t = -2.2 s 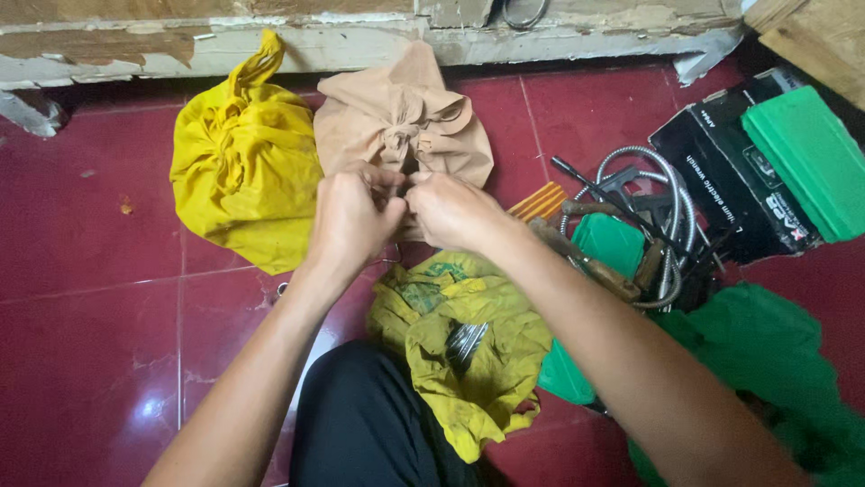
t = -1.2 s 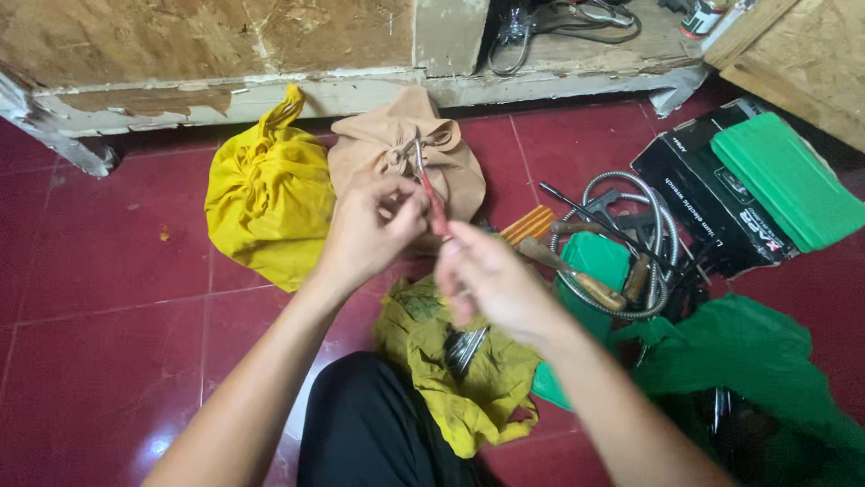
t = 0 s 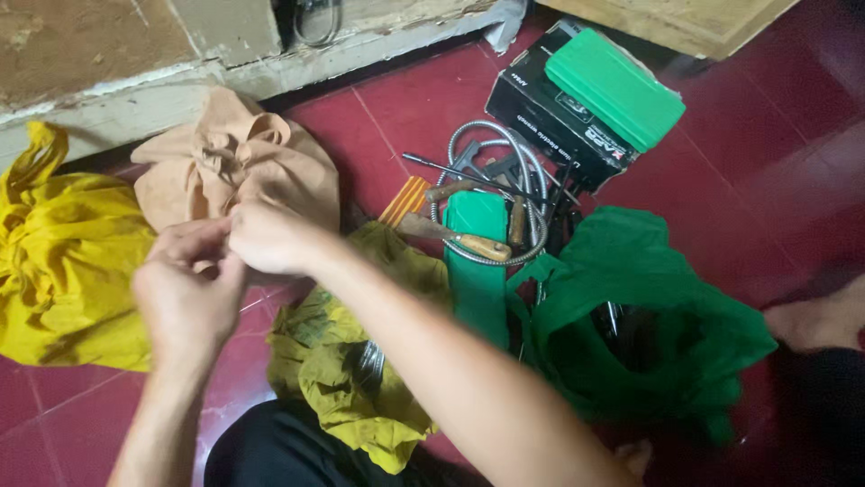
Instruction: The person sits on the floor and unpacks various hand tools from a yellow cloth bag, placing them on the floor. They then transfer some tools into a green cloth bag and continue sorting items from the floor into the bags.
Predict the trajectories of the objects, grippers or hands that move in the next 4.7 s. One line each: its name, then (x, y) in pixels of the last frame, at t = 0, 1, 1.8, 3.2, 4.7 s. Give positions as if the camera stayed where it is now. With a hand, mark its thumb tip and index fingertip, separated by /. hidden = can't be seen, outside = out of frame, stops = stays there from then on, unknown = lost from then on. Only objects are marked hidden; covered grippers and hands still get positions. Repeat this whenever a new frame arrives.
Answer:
green cloth bag: (635, 325) (637, 300) (635, 292) (650, 299) (622, 328)
left hand: (241, 243)/(230, 220) (568, 279)/(572, 224) (632, 353)/(623, 336) (621, 366)/(615, 341) (558, 360)/(570, 320)
right hand: (234, 219)/(233, 215) (662, 288)/(664, 235) (644, 316)/(636, 311) (657, 362)/(641, 353) (596, 399)/(589, 359)

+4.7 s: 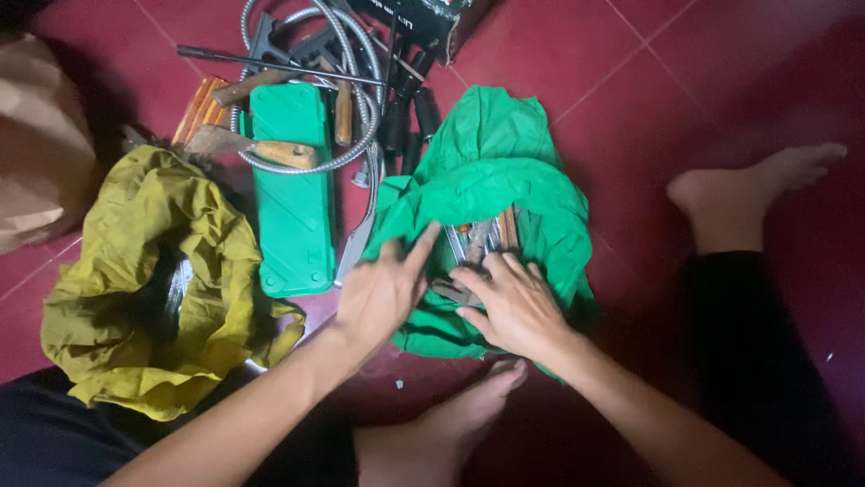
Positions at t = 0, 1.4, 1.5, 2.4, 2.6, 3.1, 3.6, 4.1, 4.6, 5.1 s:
green cloth bag: (484, 230) (497, 192) (497, 192) (489, 199) (484, 199) (487, 218) (487, 229) (487, 229) (474, 206) (497, 211)
wooden-handled chisel: (343, 112) (327, 96) (331, 92) (516, 193) (499, 189) hidden hidden hidden hidden hidden
flat blade with red handle: hidden hidden hidden hidden (359, 9) (359, 9) (366, 3) (510, 82) (486, 252) hidden
scraper with yellow wooden handle: (253, 147) (226, 137) (226, 129) (265, 122) stops
left hand: (423, 279)/(430, 231) (304, 204)/(287, 163) (302, 179)/(291, 147) (427, 205)/(432, 138) (423, 172)/(415, 90) (438, 209)/(426, 147) (376, 157)/(365, 142) (502, 160)/(504, 126) (445, 326)/(457, 277) (473, 346)/(475, 329)
right hand: (464, 314)/(456, 271) (309, 123)/(307, 111) (317, 132)/(316, 117) (535, 184)/(508, 174) (516, 187)/(506, 163) (463, 89)/(469, 93) (407, 18)/(418, 29) (547, 40)/(541, 57) (502, 252)/(482, 247) (473, 203)/(483, 157)

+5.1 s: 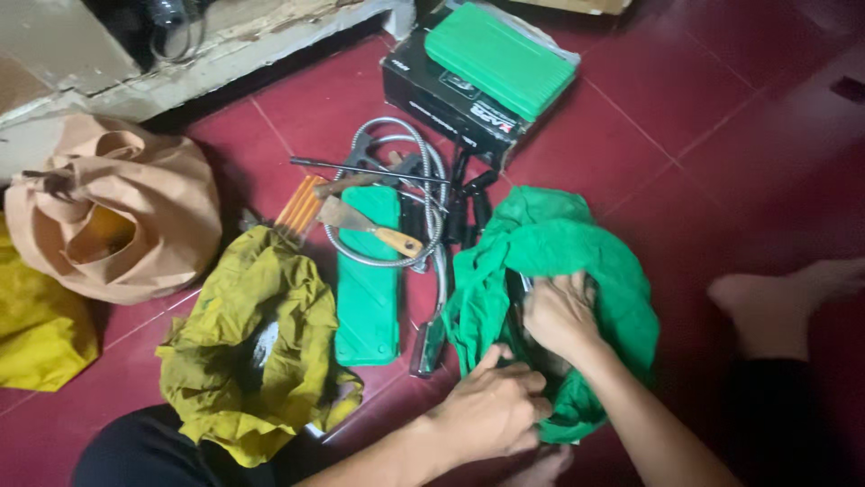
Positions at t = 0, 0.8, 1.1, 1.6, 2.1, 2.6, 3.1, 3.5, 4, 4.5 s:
green cloth bag: (551, 304) (539, 307) (539, 307) (539, 307) (539, 307) (539, 307) (555, 294) (549, 265) (550, 276) (538, 295)
scraper with yellow wooden handle: (370, 227) (327, 244) (327, 246) (347, 237) stops
long black T-wrench: (372, 170) (374, 173) (365, 175) (398, 159) (504, 260) (520, 282) (568, 366) (547, 254) hidden hidden
left hand: (534, 432)/(537, 415) (392, 246)/(374, 238) (393, 250)/(375, 237) (415, 281)/(396, 231) (503, 221)/(517, 241) (523, 241)/(535, 262) (496, 271)/(507, 239) (505, 205)/(522, 142) (523, 254)/(518, 183) (507, 315)/(492, 255)
right hand: (529, 295)/(539, 256) (443, 204)/(452, 210) (454, 187)/(456, 196) (488, 158)/(485, 163) (580, 335)/(647, 269) (606, 366)/(708, 297) (612, 427)/(588, 380) (554, 260)/(561, 226) (540, 293)/(531, 270) (517, 294)/(518, 266)

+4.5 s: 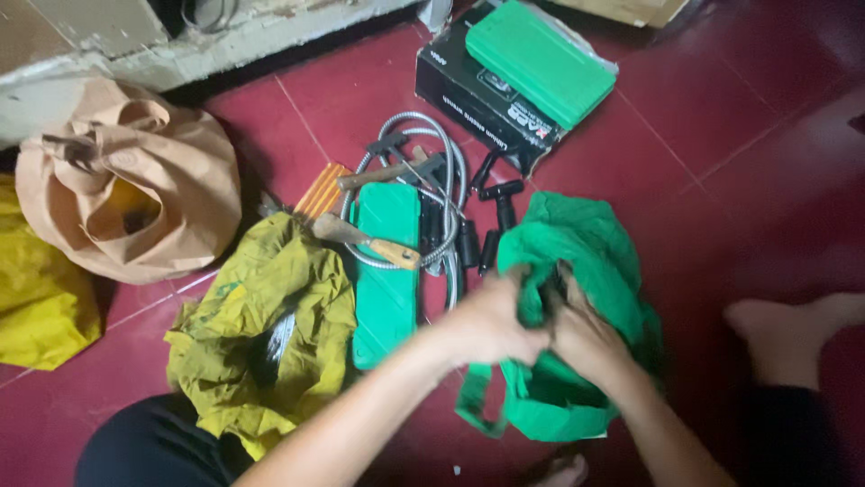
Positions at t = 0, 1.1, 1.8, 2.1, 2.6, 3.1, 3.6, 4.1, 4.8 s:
green cloth bag: (568, 318) (553, 309) (563, 308) (572, 301) (572, 299) (606, 290) (591, 312) (602, 325) (591, 312)
small black T-handle tool: (388, 145) (419, 122) (553, 316) (569, 282) (582, 282) (582, 282) (582, 282) hidden hidden
small black T-handle tool: (428, 168) (501, 99) (572, 316) (583, 290) (601, 299) (601, 299) (601, 299) hidden hidden
small wooden-handled hammer: (383, 174) (383, 174) (383, 174) (383, 174) (383, 174) (383, 174) (383, 174) (416, 152) (589, 308)
left hand: (537, 338)/(525, 272) (399, 133)/(403, 115) (505, 307)/(518, 261) (492, 268)/(520, 214) (562, 230)/(559, 212) (596, 233)/(599, 216) (514, 250)/(509, 243) (400, 165)/(388, 154) (580, 443)/(592, 412)
right hand: (543, 313)/(547, 284) (503, 167)/(507, 165) (576, 341)/(561, 349) (583, 298)/(572, 309) (661, 273)/(652, 261) (647, 287)/(637, 284) (605, 348)/(608, 309) (549, 284)/(546, 277) (599, 326)/(593, 297)

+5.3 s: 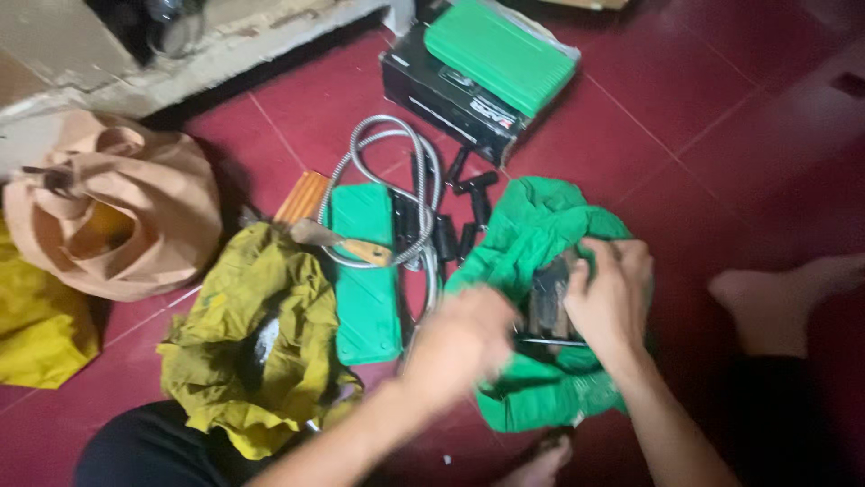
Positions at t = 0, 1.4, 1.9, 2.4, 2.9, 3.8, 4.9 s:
scraper with yellow wooden handle: (341, 242) (537, 278) (539, 309) stops
flexible metal hose with sprayer: (426, 210) (426, 210) (426, 210) (419, 214) (429, 224) (163, 97) (238, 128)
orange ribbed brush: (303, 199) (303, 199) (303, 199) (303, 199) (303, 199) (288, 219) (323, 186)
left hand: (495, 352)/(497, 329) (504, 319)/(491, 250) (417, 290)/(407, 253) (371, 280)/(367, 256) (425, 279)/(419, 267) (171, 112)/(113, 108) (275, 180)/(266, 174)
right hand: (572, 256)/(580, 238) (528, 306)/(544, 269) (539, 296)/(538, 284) (421, 336)/(418, 322) (422, 312)/(436, 280) (305, 214)/(298, 197) (337, 164)/(345, 153)

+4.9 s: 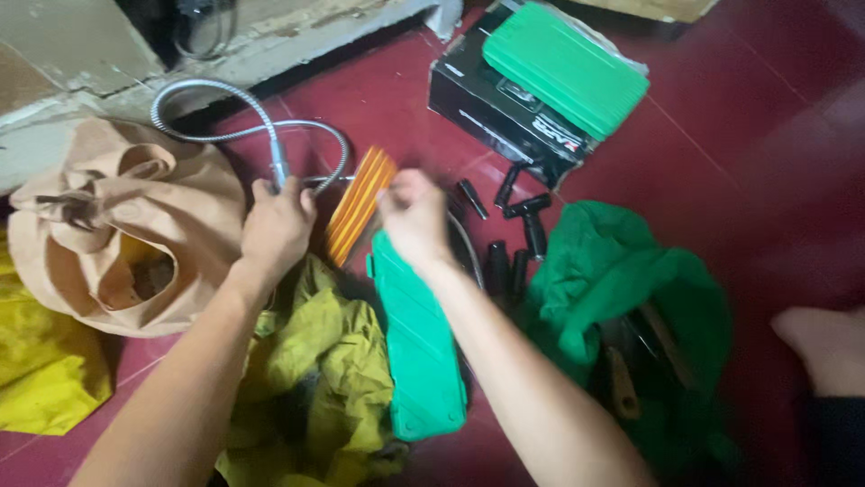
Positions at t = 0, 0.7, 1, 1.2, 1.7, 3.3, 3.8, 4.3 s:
green cloth bag: (632, 331) (626, 341) (626, 328) (637, 334) (640, 346) (616, 304) (608, 315) (665, 346)
flexible metal hose with sprayer: (273, 142) (283, 162) stops
orange ribbed brush: (359, 206) (645, 384) (592, 341) (595, 313) hidden hidden hidden hidden
left hand: (310, 199)/(299, 191) (566, 348)/(572, 305) (549, 294)/(557, 244) (560, 322)/(580, 256) (578, 377)/(559, 271) (500, 335)/(496, 245) (448, 223)/(461, 212) (575, 385)/(555, 337)
right hand: (381, 186)/(390, 174) (645, 317)/(634, 297) (598, 282)/(592, 273) (613, 249)/(623, 238) (577, 359)/(566, 326) unknown

